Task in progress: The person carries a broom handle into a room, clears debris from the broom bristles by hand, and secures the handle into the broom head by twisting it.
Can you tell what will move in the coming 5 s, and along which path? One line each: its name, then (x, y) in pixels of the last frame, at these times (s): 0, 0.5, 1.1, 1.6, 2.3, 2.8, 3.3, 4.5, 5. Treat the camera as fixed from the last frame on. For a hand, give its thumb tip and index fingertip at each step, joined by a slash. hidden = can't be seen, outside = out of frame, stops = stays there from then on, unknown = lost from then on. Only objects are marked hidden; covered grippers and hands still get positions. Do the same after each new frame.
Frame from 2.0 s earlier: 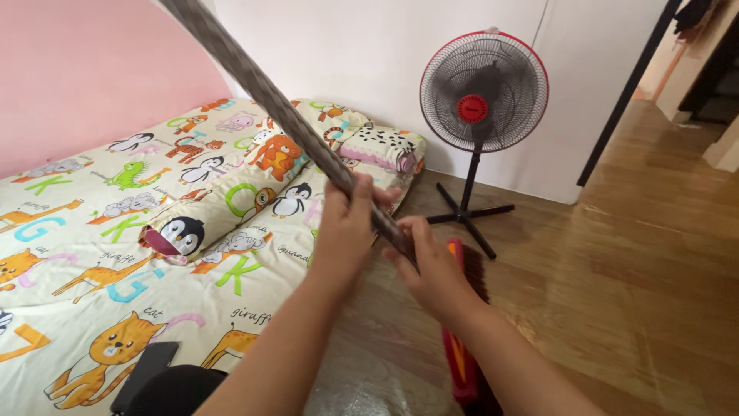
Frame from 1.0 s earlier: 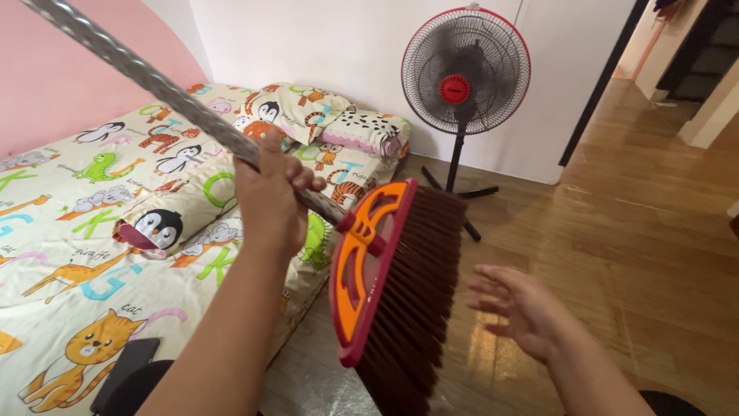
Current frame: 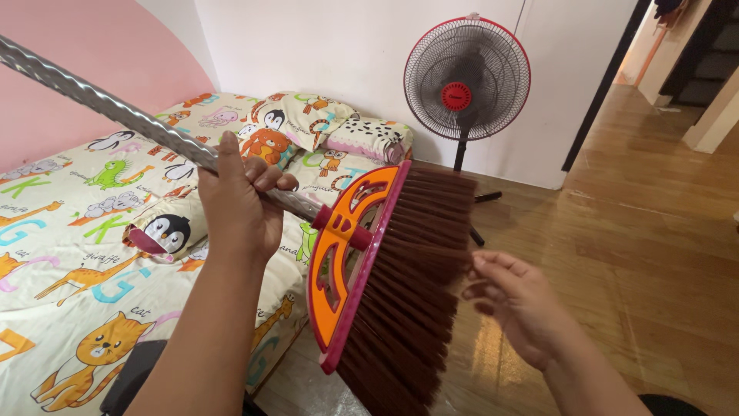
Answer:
broom with silver handle and red-orange head: (307, 209) (309, 212) (316, 223) (322, 226) (323, 225) (320, 230) (319, 234) (360, 214) (390, 212)
left hand: (225, 134)/(227, 151) (225, 136)/(228, 158) (247, 145)/(249, 166) (253, 146)/(256, 165) (258, 145)/(257, 165) (266, 145)/(263, 166) (266, 151)/(265, 168) (348, 153)/(338, 165) (422, 258)/(397, 239)
right hand: (474, 262)/(470, 268) (433, 287)/(439, 276) (469, 270)/(464, 261) (455, 246)/(454, 242) (442, 249)/(464, 262) (481, 267)/(486, 269) (462, 280)/(467, 277) (425, 268)/(432, 239) (348, 127)/(367, 97)

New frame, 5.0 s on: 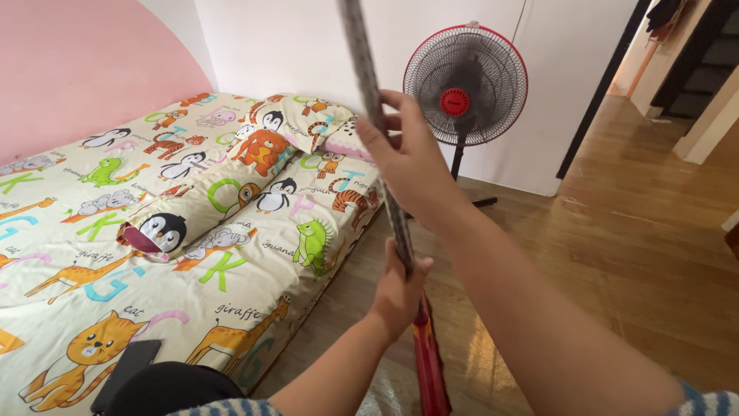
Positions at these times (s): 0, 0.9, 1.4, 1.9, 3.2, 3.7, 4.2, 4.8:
broom with silver handle and red-orange head: (395, 214) (364, 179) (350, 202) (325, 200) (343, 277) (337, 247) (343, 285) (344, 267)
left hand: (425, 261)/(400, 241) (373, 77)/(340, 50) (352, 143)/(336, 139) (317, 27)/(318, 44) (328, 102)/(312, 169) (290, 16)/(265, 96) (352, 120)/(327, 181) (303, 83)/(283, 156)
right hand: (359, 128)/(377, 100) (373, 269)/(373, 243) (337, 244)/(342, 238) (319, 266)/(321, 264) (344, 320)/(340, 320) (339, 290)/(330, 290) (322, 312)/(334, 324) (339, 298)/(353, 308)

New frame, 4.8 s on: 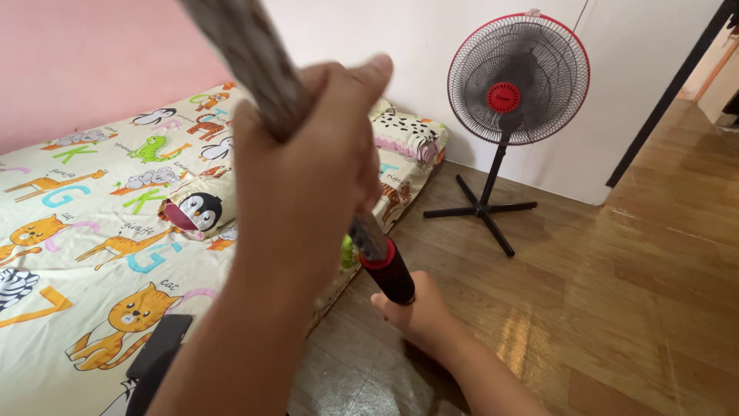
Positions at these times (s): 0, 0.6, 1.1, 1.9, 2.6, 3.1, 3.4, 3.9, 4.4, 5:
broom with silver handle and red-orange head: (389, 272) (355, 280) (385, 260) (389, 265) (339, 251) (382, 266) (388, 267) (332, 223) (327, 285) (332, 237)
left hand: (378, 60)/(348, 147) (343, 96)/(327, 159) (359, 86)/(338, 145) (401, 157)/(395, 196) (352, 87)/(342, 152) (398, 139)/(398, 176) (401, 147)/(401, 185) (292, 23)/(283, 111) (316, 167)/(288, 216) (289, 68)/(264, 144)
right hand: (374, 299)/(387, 312) (327, 294)/(343, 305) (362, 284)/(385, 287) (356, 289)/(374, 297) (302, 289)/(323, 284) (349, 306)/(374, 303) (359, 305)/(382, 303) (325, 272)/(347, 244) (315, 331)/(327, 316) (324, 287)/(342, 265)

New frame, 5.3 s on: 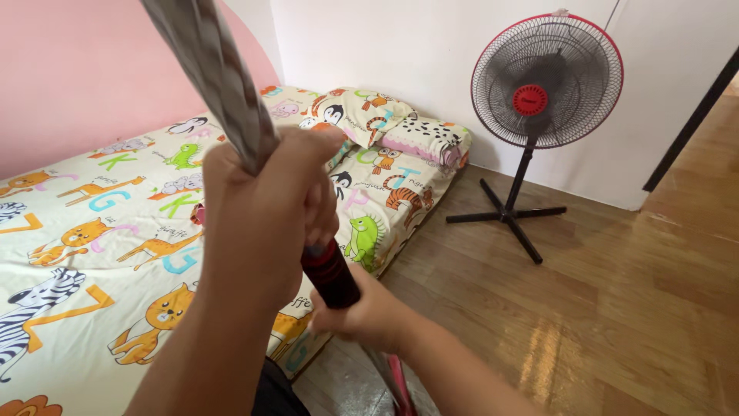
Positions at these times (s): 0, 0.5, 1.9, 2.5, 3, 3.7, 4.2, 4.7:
broom with silver handle and red-orange head: (330, 275) (394, 277) (331, 235) (372, 285) (339, 258) (395, 275) (351, 294) (388, 272)
left hand: (328, 141)/(305, 200) (357, 177)/(335, 225) (283, 60)/(267, 145) (360, 185)/(345, 237) (307, 134)/(296, 201) (352, 178)/(331, 234) (330, 203)/(318, 246) (336, 170)/(321, 221)
right hand: (316, 324)/(325, 302) (390, 318)/(406, 305) (324, 284)/(338, 258) (355, 320)/(362, 310) (331, 295)/(347, 269) (389, 309)/(407, 302) (345, 328)/(360, 315) (387, 307)/(406, 303)

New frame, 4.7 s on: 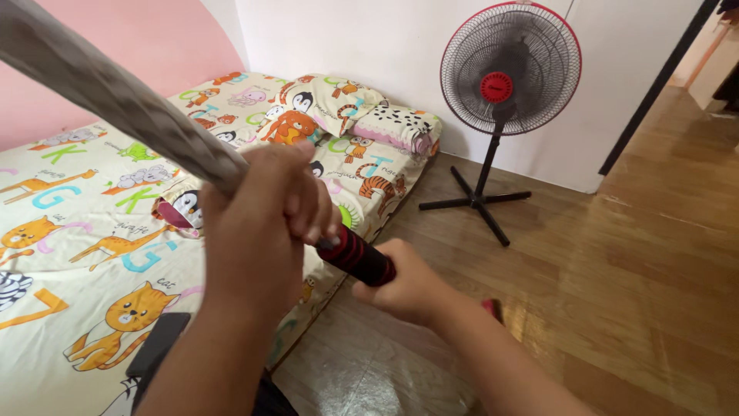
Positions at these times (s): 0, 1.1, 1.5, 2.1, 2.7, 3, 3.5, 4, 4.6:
broom with silver handle and red-orange head: (358, 258) (334, 262) (312, 293) (351, 262) (332, 293) (363, 283) (285, 247) (347, 280) (318, 268)
left hand: (298, 152)/(283, 206) (262, 136)/(237, 210) (296, 188)/(275, 246) (298, 149)/(269, 219) (325, 196)/(298, 252) (346, 183)/(320, 240) (259, 124)/(254, 179) (327, 189)/(303, 238) (285, 142)/(266, 215)
right hand: (358, 293)/(377, 289) (334, 302)/(353, 294) (305, 329)/(318, 317) (348, 294)/(367, 289) (321, 326)/(336, 320) (353, 311)/(366, 306) (282, 281)/(295, 266) (338, 312)/(354, 304) (310, 296)/(327, 274)

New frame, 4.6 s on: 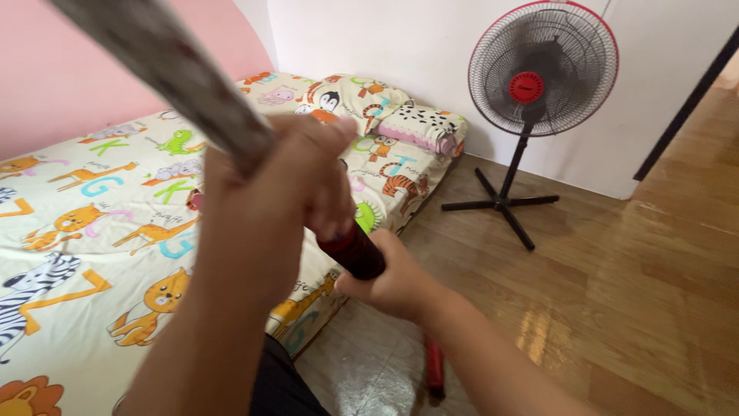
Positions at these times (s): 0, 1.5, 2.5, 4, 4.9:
broom with silver handle and red-orange head: (353, 252) (378, 280) (362, 272) (415, 224) (431, 227)
left hand: (339, 126)/(320, 192) (367, 197)/(349, 241) (344, 186)/(328, 227) (386, 115)/(372, 159) (431, 118)/(414, 162)
right hand: (341, 283)/(357, 263) (370, 315)/(387, 307) (358, 306)/(370, 300) (405, 263)/(426, 262) (414, 266)/(428, 261)

